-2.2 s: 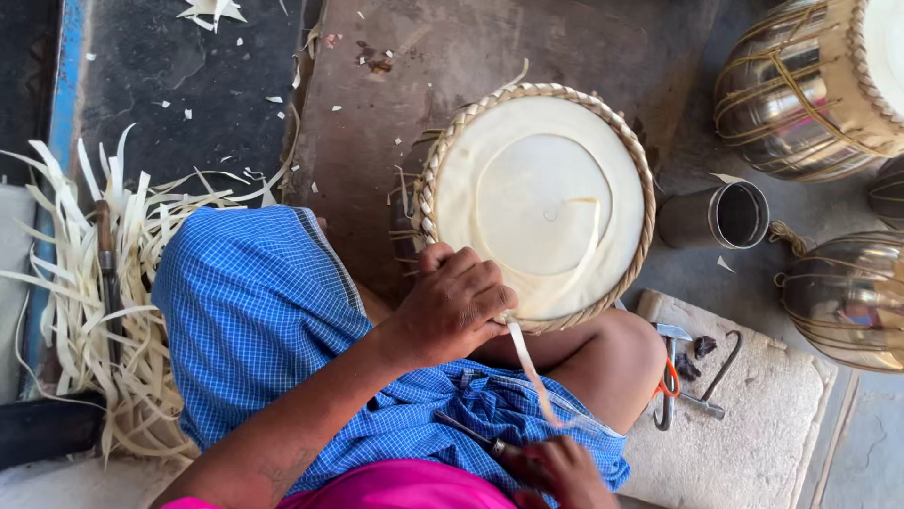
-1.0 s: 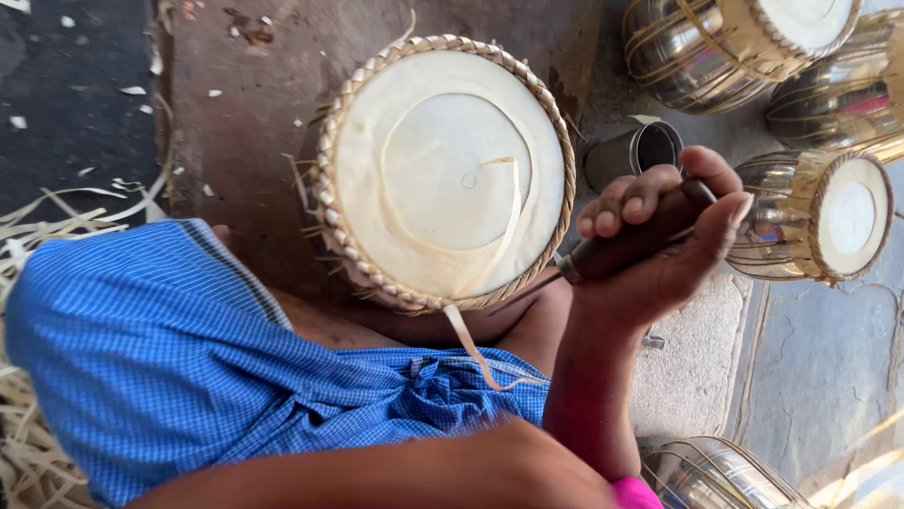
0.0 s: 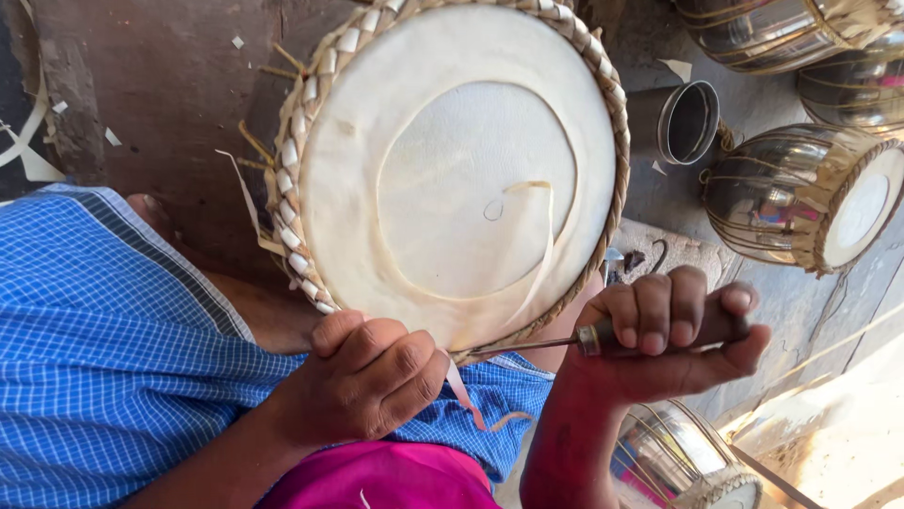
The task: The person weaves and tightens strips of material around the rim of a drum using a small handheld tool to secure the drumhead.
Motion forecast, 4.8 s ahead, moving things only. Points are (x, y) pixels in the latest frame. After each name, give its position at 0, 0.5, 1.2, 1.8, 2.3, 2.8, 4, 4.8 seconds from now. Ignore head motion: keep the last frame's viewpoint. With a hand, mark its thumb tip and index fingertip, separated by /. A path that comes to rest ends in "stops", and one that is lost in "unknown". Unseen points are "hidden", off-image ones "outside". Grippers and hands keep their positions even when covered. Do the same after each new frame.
drum with cream head and partly braided rim: (449, 177) (457, 187) (456, 163) (467, 193) (467, 193) (467, 193) (461, 181) (465, 183)
awl with dark wooden handle: (650, 329) (629, 389) (485, 412) (467, 450) (477, 460) (477, 460) (481, 382) (455, 430)
thin pale hide strip: (547, 254) (547, 254) (547, 254) (541, 277) (522, 381) (512, 394) (482, 351) (471, 367)
left hand: (428, 373)/(441, 357) (431, 366)/(444, 350) (452, 329)/(453, 321) (532, 263)/(531, 240) (510, 346)/(531, 336) (514, 426)/(502, 407) (465, 300)/(448, 298) (460, 316)/(437, 301)
right hand: (771, 322)/(730, 307) (636, 381)/(617, 342) (469, 414)/(486, 359) (472, 395)/(467, 343) (510, 363)/(483, 346) (504, 409)/(497, 361) (467, 397)/(476, 356) (481, 368)/(486, 373)

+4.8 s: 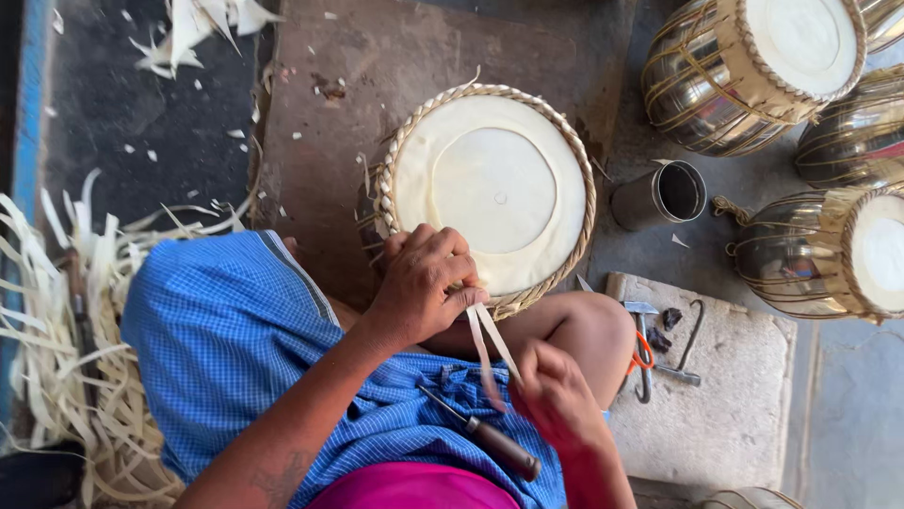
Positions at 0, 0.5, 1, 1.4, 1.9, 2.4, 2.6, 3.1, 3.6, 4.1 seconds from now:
drum with cream head and partly braided rim: (483, 202) (485, 204) (489, 207) (485, 205) (446, 197) (442, 197) (439, 192) (435, 191) (441, 196) (442, 198)
awl with dark wooden handle: (497, 445) (497, 445) (497, 445) (499, 442) (533, 412) (524, 287) (522, 290) (509, 284) (480, 279) (485, 318)
thin pale hide strip: (483, 361) (483, 361) (483, 361) (483, 361) (492, 228) (504, 65) (448, 85) (491, 60) (456, 85) hidden
thin pale hide strip: (499, 344) (502, 357) (495, 326) (517, 373) (476, 213) (467, 68) (471, 59) (449, 73) (471, 77) (510, 175)
left hand: (488, 302)/(471, 290) (479, 295)/(467, 292) (458, 312)/(472, 276) (472, 308)/(467, 292) (453, 192)/(434, 176) (463, 157)/(440, 169) (464, 163)/(446, 172) (462, 164)/(447, 174) (466, 187)/(454, 195) (484, 253)/(492, 236)
right hand: (512, 364)/(519, 377) (487, 349)/(489, 373) (527, 346)/(506, 369) (520, 446)/(526, 430) (523, 427)/(517, 373) (518, 305)/(524, 255) (522, 308)/(526, 259) (515, 290)/(515, 254) (479, 302)/(498, 261) (462, 333)/(500, 299)

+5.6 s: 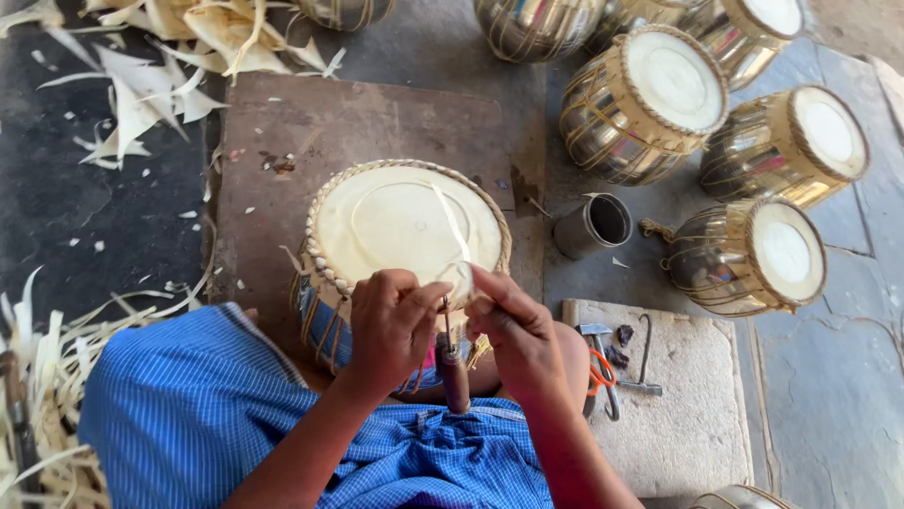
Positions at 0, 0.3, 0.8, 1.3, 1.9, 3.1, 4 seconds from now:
thin pale hide strip: (459, 271) (462, 259) (438, 282) (424, 286) (423, 284) (435, 299) (470, 327)
left hand: (439, 305)/(449, 285) (446, 322)/(457, 304) (458, 313)/(448, 294) (434, 303)/(428, 296) (435, 300)/(426, 295) (440, 270)/(438, 261) (449, 315)/(450, 295)
right hand: (482, 309)/(471, 274) (490, 287)/(478, 249) (466, 322)/(449, 281) (468, 311)/(471, 276) (459, 314)/(453, 291) (459, 460)/(453, 429) (466, 355)/(483, 365)

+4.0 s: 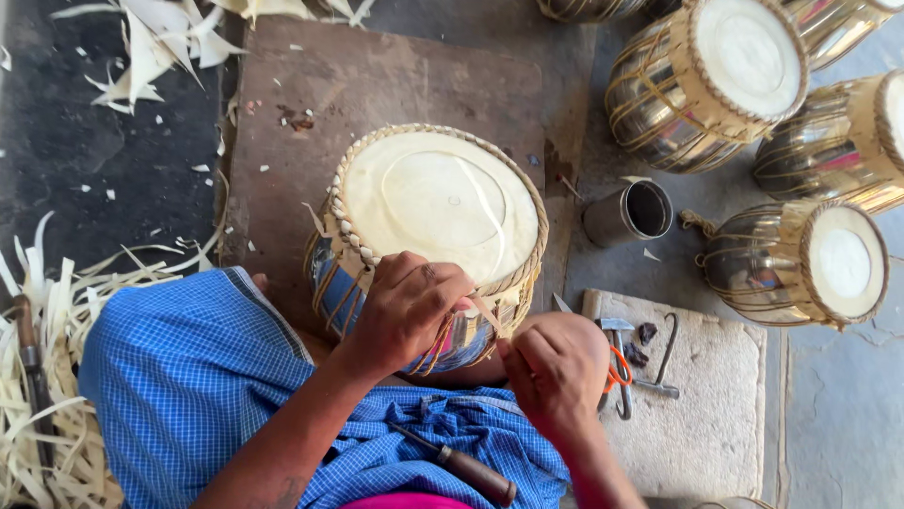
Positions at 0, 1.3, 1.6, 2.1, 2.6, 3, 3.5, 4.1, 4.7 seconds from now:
drum with cream head and partly braided rim: (431, 238) (432, 225) (429, 219) (417, 225) (417, 240) (410, 238) (419, 243) stops
awl with dark wooden handle: (472, 472) (520, 348) (490, 330) (469, 345) (462, 357) stops
thin pale hide strip: (490, 212) (490, 212) (490, 212) (490, 212) (467, 265) (480, 316) (510, 314) (468, 274) (467, 256)
left hand: (466, 303)/(470, 284) (476, 266)/(454, 231) (477, 249)/(452, 215) (467, 266)/(450, 240) (467, 280)/(475, 260) (454, 285)/(470, 270) (455, 270)/(449, 267) (478, 279)/(468, 265) (474, 279)/(464, 270)
right hand: (480, 345)/(497, 356) (511, 364)/(523, 316) (486, 338)/(495, 294) (442, 355)/(469, 291) (466, 386)/(490, 314) (505, 321)/(495, 292) (523, 319)/(513, 309) (495, 289)/(481, 255) (497, 280)/(493, 257)

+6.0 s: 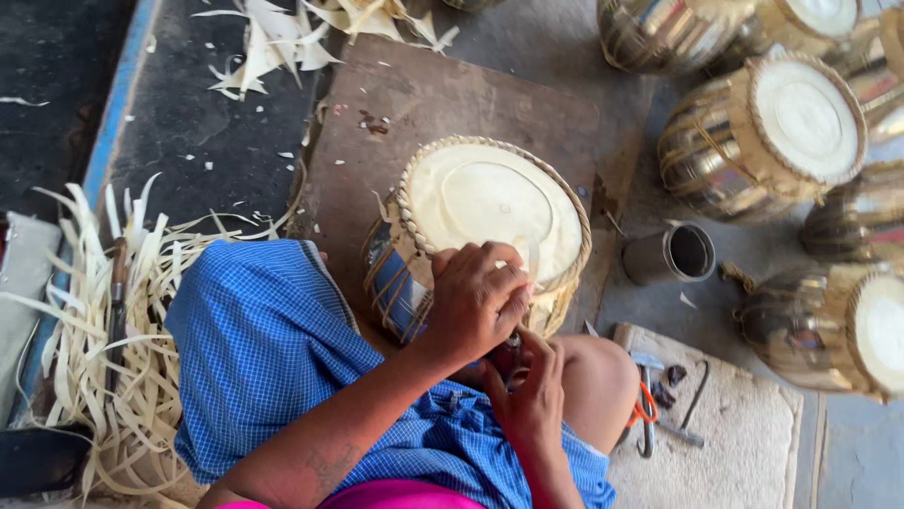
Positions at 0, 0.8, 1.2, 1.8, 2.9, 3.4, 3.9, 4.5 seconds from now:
drum with cream head and partly braided rim: (483, 240) (488, 242) (483, 246) (486, 243) (470, 250) (453, 259) (473, 255) (472, 257)
awl with dark wooden handle: (506, 359) (493, 478) (493, 478) (493, 478) (726, 420) (702, 264) (663, 269) (571, 280)
thin pale hide strip: (533, 269) (507, 330) (519, 324) (506, 356) hidden hidden hidden hidden
left hand: (529, 290)/(524, 282) (520, 295)/(518, 288) (514, 303)/(508, 285) (508, 315)/(514, 285) (463, 359)/(460, 335) (446, 374)/(447, 354) (459, 355)/(470, 334) (466, 357)/(477, 326)
right hand: (489, 371)/(529, 334) (518, 374)/(526, 357) (520, 340)/(536, 351) (506, 371)/(495, 389) (713, 429)/(726, 400) (701, 256)/(716, 245) unknown

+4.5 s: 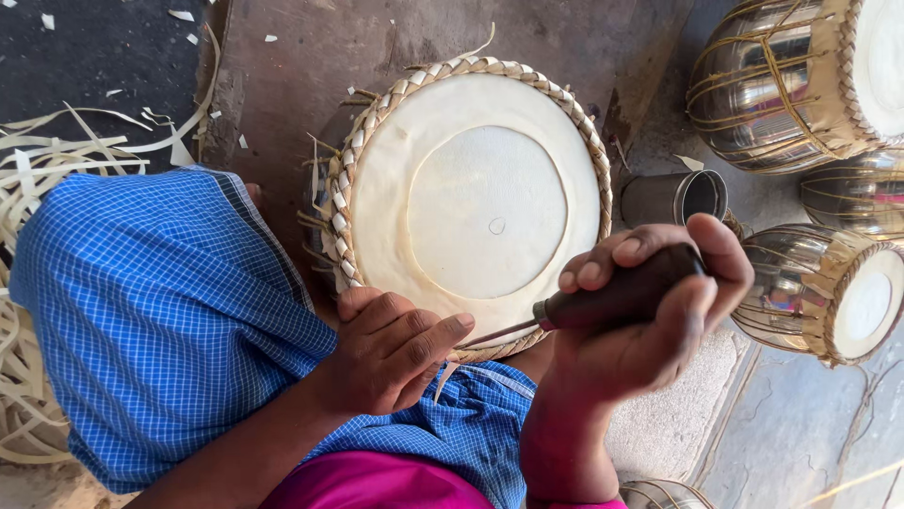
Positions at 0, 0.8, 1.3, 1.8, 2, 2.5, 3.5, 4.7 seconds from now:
awl with dark wooden handle: (614, 293) (483, 292) (487, 271) (487, 271) (487, 271) (487, 271) (487, 271) (531, 483)
thin pale hide strip: (445, 379) (445, 379) (445, 379) (422, 313) (418, 349) (457, 329) (446, 328) hidden
left hand: (452, 351)/(469, 316) (442, 310)/(448, 288) (439, 293)/(450, 263) (430, 319)/(422, 321) (426, 316)/(421, 321) (428, 351)/(435, 330) (429, 325)/(427, 318) (447, 312)/(447, 299)
right hand: (708, 295)/(687, 244) (496, 230)/(466, 247) (539, 312)/(525, 306) (401, 357)/(393, 361) (422, 350)/(413, 352) (438, 370)/(436, 357) (448, 333)/(454, 321) (544, 422)/(509, 378)

